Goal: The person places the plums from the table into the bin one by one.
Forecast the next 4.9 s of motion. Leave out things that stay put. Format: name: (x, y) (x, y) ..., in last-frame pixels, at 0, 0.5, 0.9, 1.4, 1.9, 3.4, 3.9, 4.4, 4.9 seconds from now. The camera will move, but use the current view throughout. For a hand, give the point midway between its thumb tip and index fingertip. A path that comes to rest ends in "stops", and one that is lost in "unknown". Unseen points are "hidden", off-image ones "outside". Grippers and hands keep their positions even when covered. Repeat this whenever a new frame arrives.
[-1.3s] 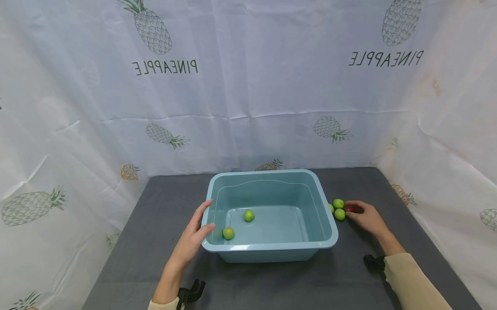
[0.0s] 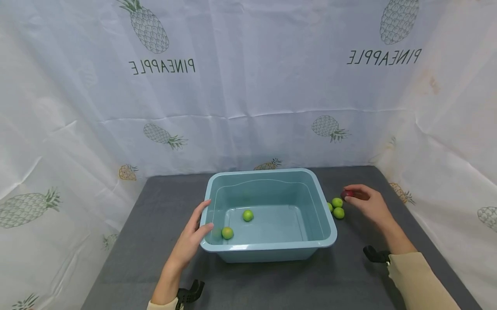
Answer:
dark red plum: (347, 195) (341, 187) (337, 184) (333, 182) (330, 173) (287, 157) (269, 158) (252, 163) (243, 186)
right hand: (348, 193) (342, 187) (337, 184) (334, 182) (329, 174) (285, 158) (267, 158) (248, 165) (239, 190)

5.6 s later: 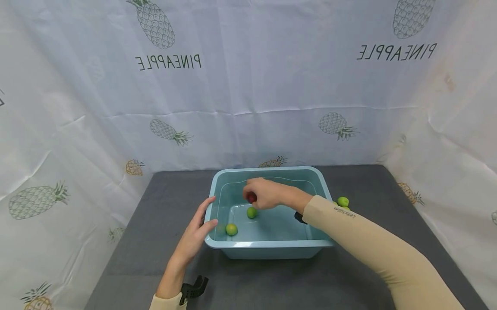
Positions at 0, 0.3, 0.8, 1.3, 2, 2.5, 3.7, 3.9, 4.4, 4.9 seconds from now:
dark red plum: (252, 197) (255, 202) (256, 210) (261, 228) hidden hidden hidden hidden hidden hidden
right hand: (249, 205) (253, 209) (254, 216) (251, 220) (248, 208) (253, 193) (310, 185) (321, 186) (337, 191) (345, 196)

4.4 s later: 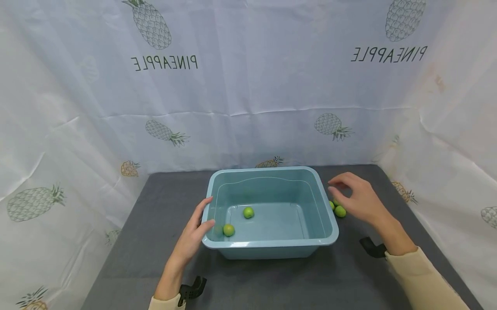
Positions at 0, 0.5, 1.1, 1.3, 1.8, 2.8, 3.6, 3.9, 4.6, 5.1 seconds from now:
green plum: (340, 211) (340, 211) (340, 211) (340, 211) (340, 211) (343, 207) (343, 196) (341, 192) (337, 190) (334, 188)
right hand: (332, 190) (340, 195) (343, 202) (343, 204) (341, 212) (343, 206) (344, 195) (341, 193) (337, 191) (334, 189)

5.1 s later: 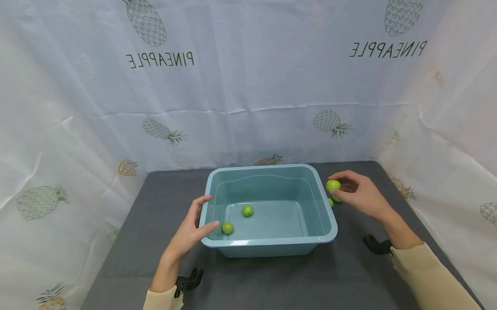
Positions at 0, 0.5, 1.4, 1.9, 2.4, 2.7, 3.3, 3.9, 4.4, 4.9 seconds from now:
green plum: (333, 186) (326, 181) (303, 174) (286, 172) (270, 172) (262, 176) (254, 189) (251, 201) hidden hidden
right hand: (333, 187) (325, 182) (301, 176) (284, 174) (267, 175) (258, 180) (249, 195) (248, 205) (247, 210) (247, 216)

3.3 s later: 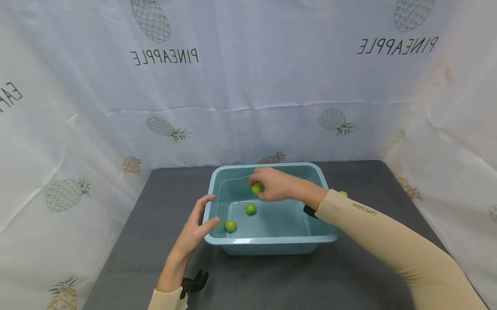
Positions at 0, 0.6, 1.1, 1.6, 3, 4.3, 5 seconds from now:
green plum: (258, 188) (255, 200) hidden hidden (263, 225) stops
right hand: (253, 194) (251, 204) (251, 209) (251, 215) (267, 189) (331, 168) (345, 174)

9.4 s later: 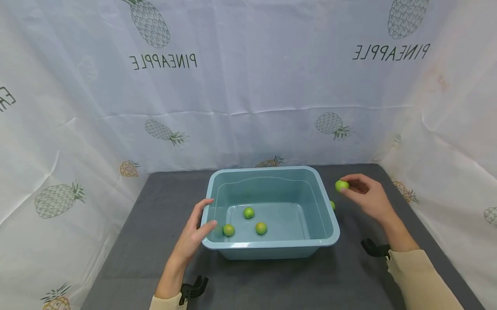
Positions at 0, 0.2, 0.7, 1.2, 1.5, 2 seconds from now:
green plum: (342, 186) (341, 182) (333, 176) (321, 172) (312, 173) (296, 171)
right hand: (344, 187) (343, 183) (334, 178) (321, 174) (311, 175) (295, 172)

